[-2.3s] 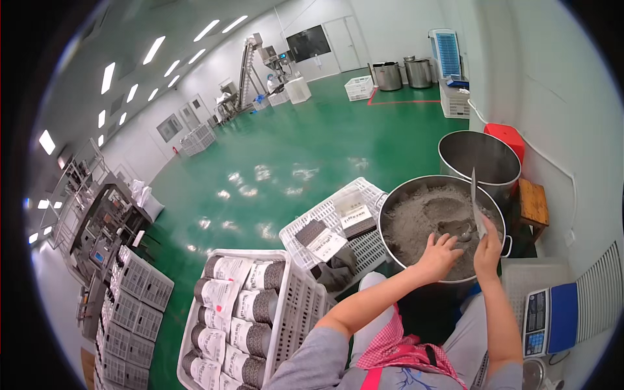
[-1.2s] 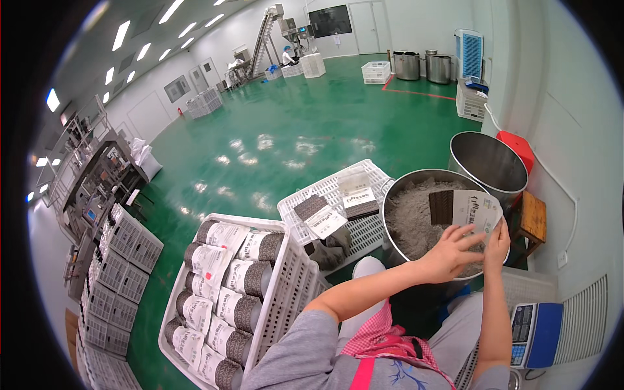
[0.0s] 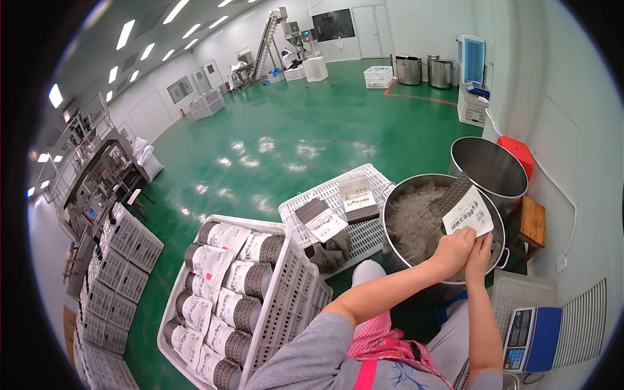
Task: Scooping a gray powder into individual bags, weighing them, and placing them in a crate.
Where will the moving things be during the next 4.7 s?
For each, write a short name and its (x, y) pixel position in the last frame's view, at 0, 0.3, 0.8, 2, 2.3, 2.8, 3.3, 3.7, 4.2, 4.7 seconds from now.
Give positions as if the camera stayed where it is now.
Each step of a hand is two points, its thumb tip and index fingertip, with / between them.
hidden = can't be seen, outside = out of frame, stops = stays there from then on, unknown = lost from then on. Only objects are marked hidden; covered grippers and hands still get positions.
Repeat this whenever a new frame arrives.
white and brown printed pouch: (464, 208) (464, 204) (460, 209) (530, 279) (543, 252) (524, 238) (467, 228) (469, 236) (463, 234) (474, 232)
left hand: (471, 244)/(472, 237) (473, 238)/(471, 235) (468, 231)/(465, 232) (400, 360)/(399, 358) (399, 349)/(399, 346) (404, 349)/(401, 346) (446, 277)/(450, 270) (386, 261)/(384, 253) (389, 302)/(387, 297) (341, 249)/(343, 248)
right hand: (480, 235)/(478, 227) (483, 230)/(473, 227) (473, 229)/(471, 234) (514, 307)/(519, 303) (531, 284)/(533, 278) (521, 272)/(521, 266) (478, 256)/(481, 243) (480, 258)/(485, 245) (484, 259)/(488, 249) (490, 257)/(491, 248)

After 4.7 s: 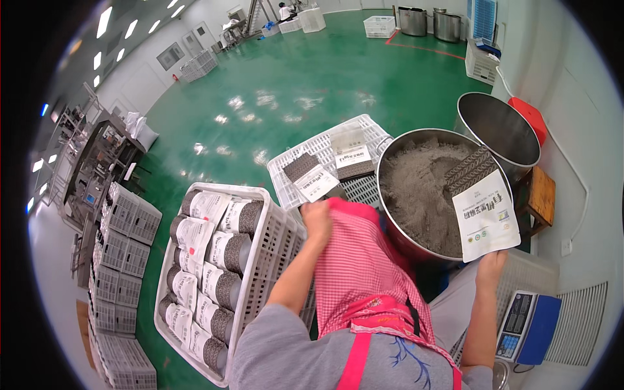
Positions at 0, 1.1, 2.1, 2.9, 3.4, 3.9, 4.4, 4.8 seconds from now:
white and brown printed pouch: (482, 205) (449, 169) (462, 174) (463, 218) (443, 186) (450, 218) (414, 147) (416, 141)
large metal scoop: (478, 198) (478, 198) (478, 198) (478, 198) (473, 201) (470, 204) (467, 206) (496, 178)
left hand: (331, 213)/(333, 211) (449, 210)/(454, 196) (462, 228)/(463, 224) (425, 170)/(421, 182) (390, 166)/(390, 169) (443, 213)/(448, 202) (404, 160)/(397, 151) (402, 151)/(402, 147)
right hand: (497, 237)/(499, 226) (463, 205)/(461, 191) unknown

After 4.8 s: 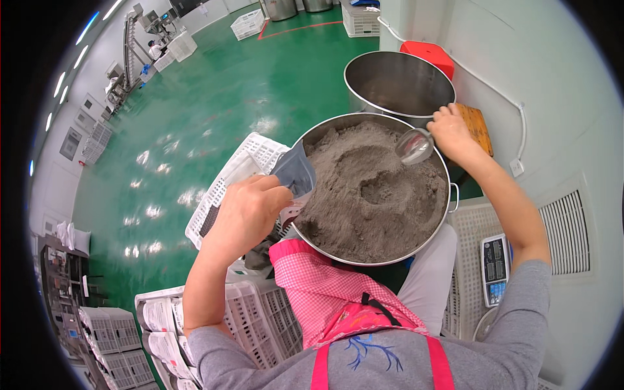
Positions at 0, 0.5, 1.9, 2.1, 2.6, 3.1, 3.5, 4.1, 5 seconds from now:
white and brown printed pouch: (296, 183) (300, 162) (340, 141) (333, 141) (328, 157) (365, 160) (346, 146) (322, 155) (355, 155)
large metal scoop: (415, 146) (387, 172) (436, 120) (431, 180) (408, 135) (385, 109) (417, 80) (401, 196) (416, 88)
left hand: (285, 204)/(283, 201) (287, 179)/(290, 176) (336, 120)/(338, 114) (329, 122)/(332, 118) (327, 137)/(330, 133) (366, 140)/(369, 135) (336, 129)/(339, 123) (312, 133)/(315, 128) (353, 138)/(356, 133)
right hand: (437, 135)/(437, 133) (418, 163)/(417, 161) (474, 112)/(466, 107) (455, 173)/(450, 169) (445, 132)/(442, 130) (413, 86)/(406, 86) (467, 78)/(460, 72) (432, 185)/(429, 182) (472, 82)/(464, 77)

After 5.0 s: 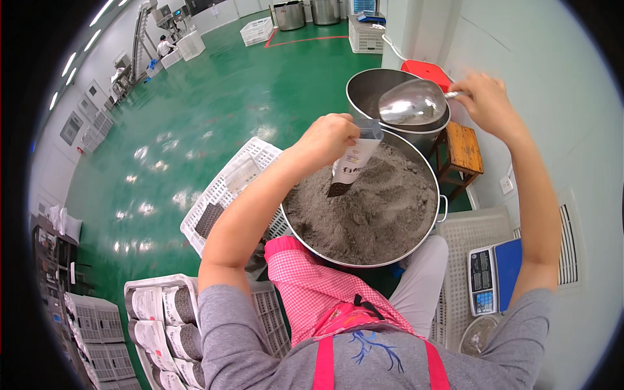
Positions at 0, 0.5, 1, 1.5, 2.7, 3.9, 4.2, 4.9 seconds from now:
white and brown printed pouch: (354, 160) (345, 160) (365, 167) (468, 195) (531, 279) stops
large metal scoop: (413, 103) (387, 207) (395, 197) stops
small metal spoon: hidden hidden hidden (515, 344) (469, 348) (484, 344) (485, 350) (573, 295)
left hand: (354, 144)/(356, 139) (334, 150)/(339, 147) (355, 156)/(362, 154) (474, 181)/(479, 179) (508, 233)/(519, 233) (494, 251)/(505, 251) (493, 248)/(503, 249) (487, 246)/(497, 247)
right hand: (463, 99)/(457, 95) (401, 209)/(395, 201) (391, 96)/(389, 103) (526, 198)/(517, 198) (475, 364)/(479, 366) (489, 360)/(485, 356) (492, 367)/(487, 364) (575, 305)/(570, 300)

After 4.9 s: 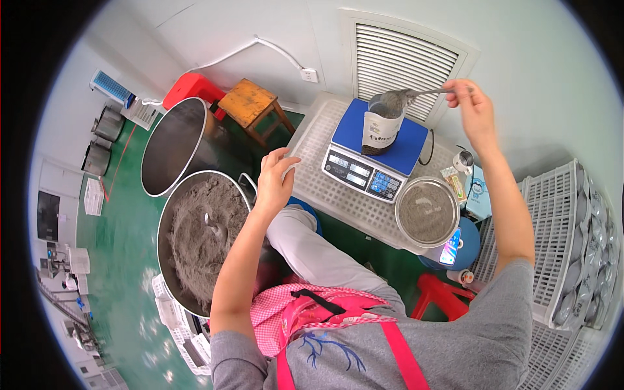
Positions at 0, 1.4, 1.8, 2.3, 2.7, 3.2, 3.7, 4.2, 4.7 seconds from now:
white and brown printed pouch: (382, 126) (386, 126) (360, 106) (408, 142) (405, 187) (366, 203) (366, 202) (371, 202) (362, 212)
small metal spoon: (411, 95) (431, 215) stops
left hand: (293, 172)/(300, 160) (370, 151)/(365, 136) (350, 121)/(348, 122) (392, 157)/(394, 153) (381, 204)/(388, 199) (342, 217)/(342, 205) (350, 212)/(353, 206) (350, 209)/(356, 200) (350, 215)/(354, 205)
right hand: (461, 85)/(450, 88) (409, 127)/(405, 120) (378, 100)/(375, 101) (429, 142)/(426, 141) (428, 192)/(424, 190) (388, 207)/(386, 203) (398, 160)/(399, 151) (393, 201)/(388, 196) (366, 209)/(359, 205)

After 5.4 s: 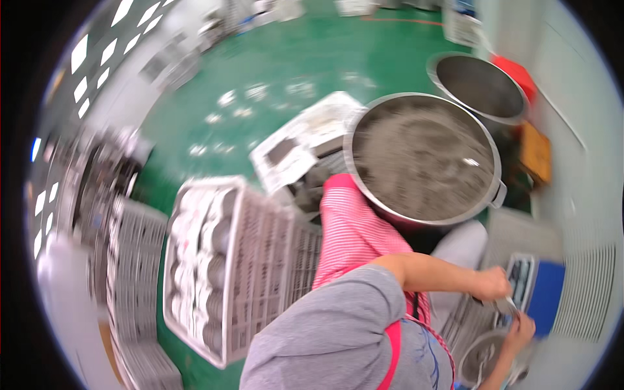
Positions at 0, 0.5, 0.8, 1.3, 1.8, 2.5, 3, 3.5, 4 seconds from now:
white and brown printed pouch: (507, 304) (461, 215) (304, 206) (154, 256) (177, 267) (177, 233) stops
white and brown printed pouch: hidden (279, 164) (279, 164) (279, 164) (279, 164) (279, 164) (282, 160) (277, 159) (387, 129)
left hand: (497, 298)/(500, 294) (438, 212)/(446, 200) (295, 192)/(303, 185) (159, 263)/(157, 251) (183, 255)/(171, 256) (188, 227)/(174, 221) (311, 175)/(303, 167) (297, 166)/(293, 166) (379, 148)/(369, 152)
right hand: (517, 319)/(520, 313) (504, 206)/(501, 205) (401, 182)/(393, 178) (354, 191)/(351, 192) (357, 202)/(355, 201) (385, 204)/(384, 203) (421, 210)/(420, 210) (418, 208)/(416, 207) (385, 147)/(385, 142)

